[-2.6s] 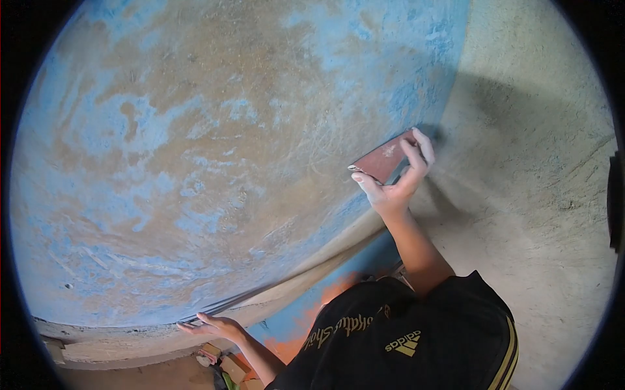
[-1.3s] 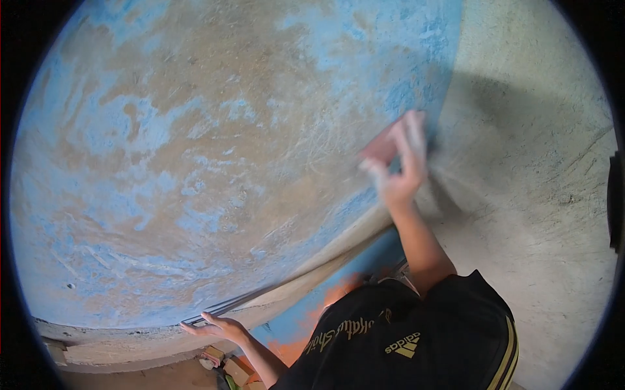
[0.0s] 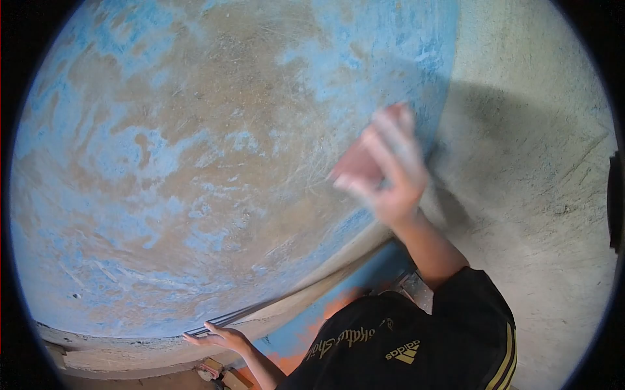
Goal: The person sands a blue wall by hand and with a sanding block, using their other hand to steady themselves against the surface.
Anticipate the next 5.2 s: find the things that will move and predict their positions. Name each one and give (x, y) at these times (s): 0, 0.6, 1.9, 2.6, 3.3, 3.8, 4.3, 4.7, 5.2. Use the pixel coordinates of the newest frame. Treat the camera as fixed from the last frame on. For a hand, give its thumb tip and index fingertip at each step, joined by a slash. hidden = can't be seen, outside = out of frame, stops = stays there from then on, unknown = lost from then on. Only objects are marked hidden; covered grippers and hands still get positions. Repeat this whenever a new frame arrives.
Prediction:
folded reddish-brown sandpaper: (365, 156) (346, 183) (198, 294) (230, 286) (339, 61) (273, 117) (253, 152) (165, 190) hidden
right hand: (359, 141)/(389, 108) (355, 161)/(369, 138) (187, 314)/(173, 306) (239, 270)/(229, 262) (280, 139)/(304, 71) (271, 163)/(253, 125) (244, 187)/(229, 153) (196, 235)/(144, 220) unknown

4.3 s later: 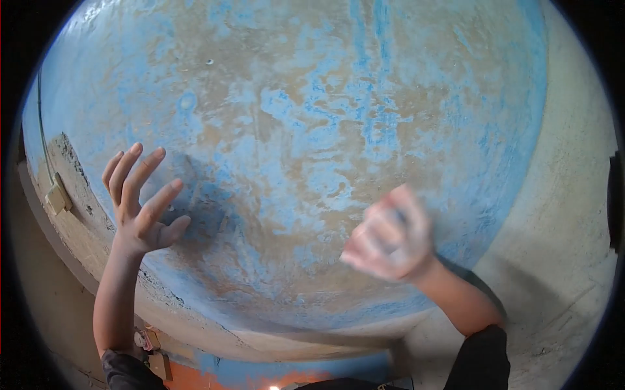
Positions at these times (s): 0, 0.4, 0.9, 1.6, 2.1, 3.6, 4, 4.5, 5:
folded reddish-brown sandpaper: (376, 227) (323, 214) (319, 96) (181, 165) (158, 76) (136, 141) (133, 111) (164, 116) (181, 171)
left hand: (186, 212)/(178, 177) (141, 180)/(136, 146) (139, 177)/(125, 130) (121, 160)/(93, 122) (113, 157)/(86, 125) (118, 176)/(90, 144) (117, 178)/(89, 146) unknown
right hand: (354, 241)/(368, 221) (312, 248)/(300, 218) (301, 115)/(299, 51) (187, 159)/(154, 124) (160, 95)/(140, 46) (142, 170)/(122, 135) (143, 135)/(116, 101) (171, 153)/(148, 112) (189, 185)/(166, 146)

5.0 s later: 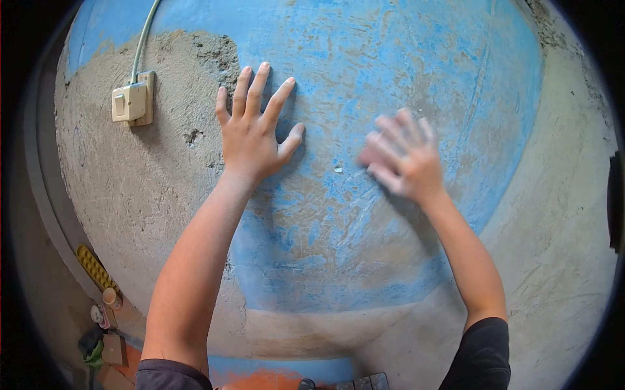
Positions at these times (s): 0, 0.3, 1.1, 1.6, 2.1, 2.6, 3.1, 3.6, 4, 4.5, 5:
folded reddish-brown sandpaper: (379, 151) (414, 131) (396, 166) (422, 204) (401, 259) (396, 280) (396, 282) (387, 284) (371, 282) (349, 273) (359, 273)
right hand: (374, 161)/(375, 132) (398, 145)/(403, 123) (397, 170)/(399, 151) (407, 205)/(418, 190) (381, 259)/(396, 248) (384, 279)/(402, 271) (389, 284)/(402, 274) (376, 287)/(387, 278) (360, 284)/(378, 274) (336, 273)/(358, 264) (352, 273)/(381, 277)

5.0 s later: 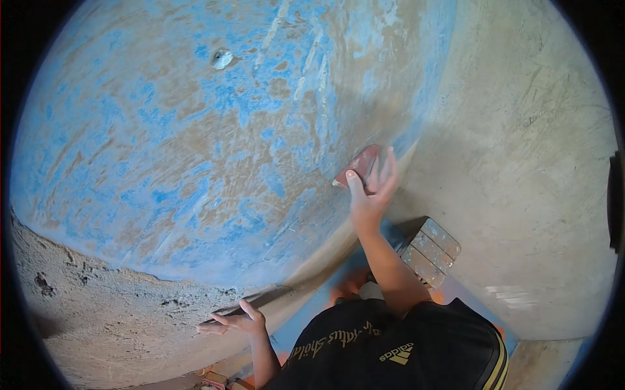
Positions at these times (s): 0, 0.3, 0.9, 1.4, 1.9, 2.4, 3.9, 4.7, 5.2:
folded reddish-brown sandpaper: (360, 167) (376, 165) (366, 162) (369, 156) (378, 142) (397, 128) (411, 124) stops
right hand: (353, 172)/(389, 153) (383, 162)/(404, 150) (362, 168)/(370, 161) (366, 158)/(379, 145) (372, 150)/(380, 135) (391, 137)/(395, 120) (408, 129)/(410, 111) (410, 125)/(412, 107) (411, 124)/(414, 106)

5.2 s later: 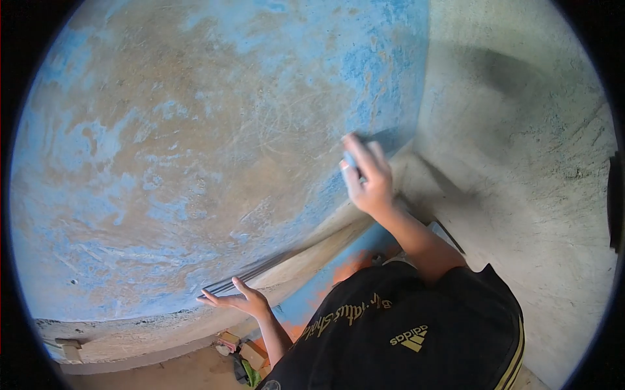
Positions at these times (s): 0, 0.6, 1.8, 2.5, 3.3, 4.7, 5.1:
folded reddish-brown sandpaper: (353, 156) (347, 158) (343, 184) (347, 189) (332, 197) (352, 179) (372, 163)
left hand: (233, 276)/(199, 289) (233, 275)/(200, 288) (218, 286)/(190, 300) (195, 303)/(172, 316) (202, 308)/(177, 315) (199, 300)/(178, 311) (229, 285)/(201, 296)
right hand: (352, 157)/(353, 131) (344, 166)/(336, 147) (340, 189)/(331, 176) (336, 195)/(350, 178) (318, 198)/(336, 187) (348, 181)/(345, 169) (356, 168)/(366, 152)

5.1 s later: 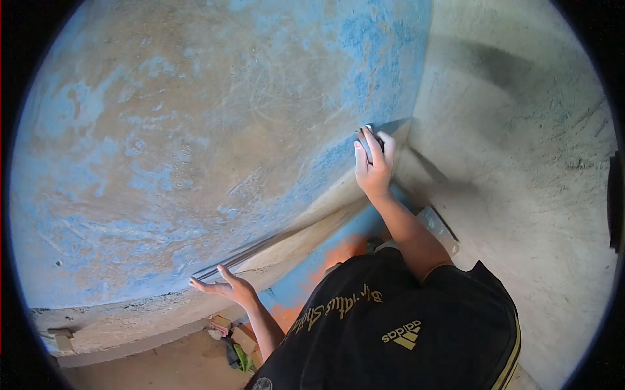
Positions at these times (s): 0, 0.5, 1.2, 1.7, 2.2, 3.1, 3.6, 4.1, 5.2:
folded reddish-brown sandpaper: (368, 139) (366, 140) (341, 158) (328, 168) (310, 182) (314, 173) (329, 168) (334, 167) (344, 157)
left hand: (218, 265)/(190, 278) (226, 265)/(195, 278) (200, 277)/(173, 293) (196, 279)/(168, 290) unknown
right hand: (352, 144)/(362, 128) (357, 142)/(360, 127) (338, 162)/(333, 152) (325, 167)/(328, 154) (305, 182)/(307, 169) (313, 174)/(317, 160) (328, 168)/(327, 156) (334, 164)/(331, 154) (342, 158)/(342, 144)

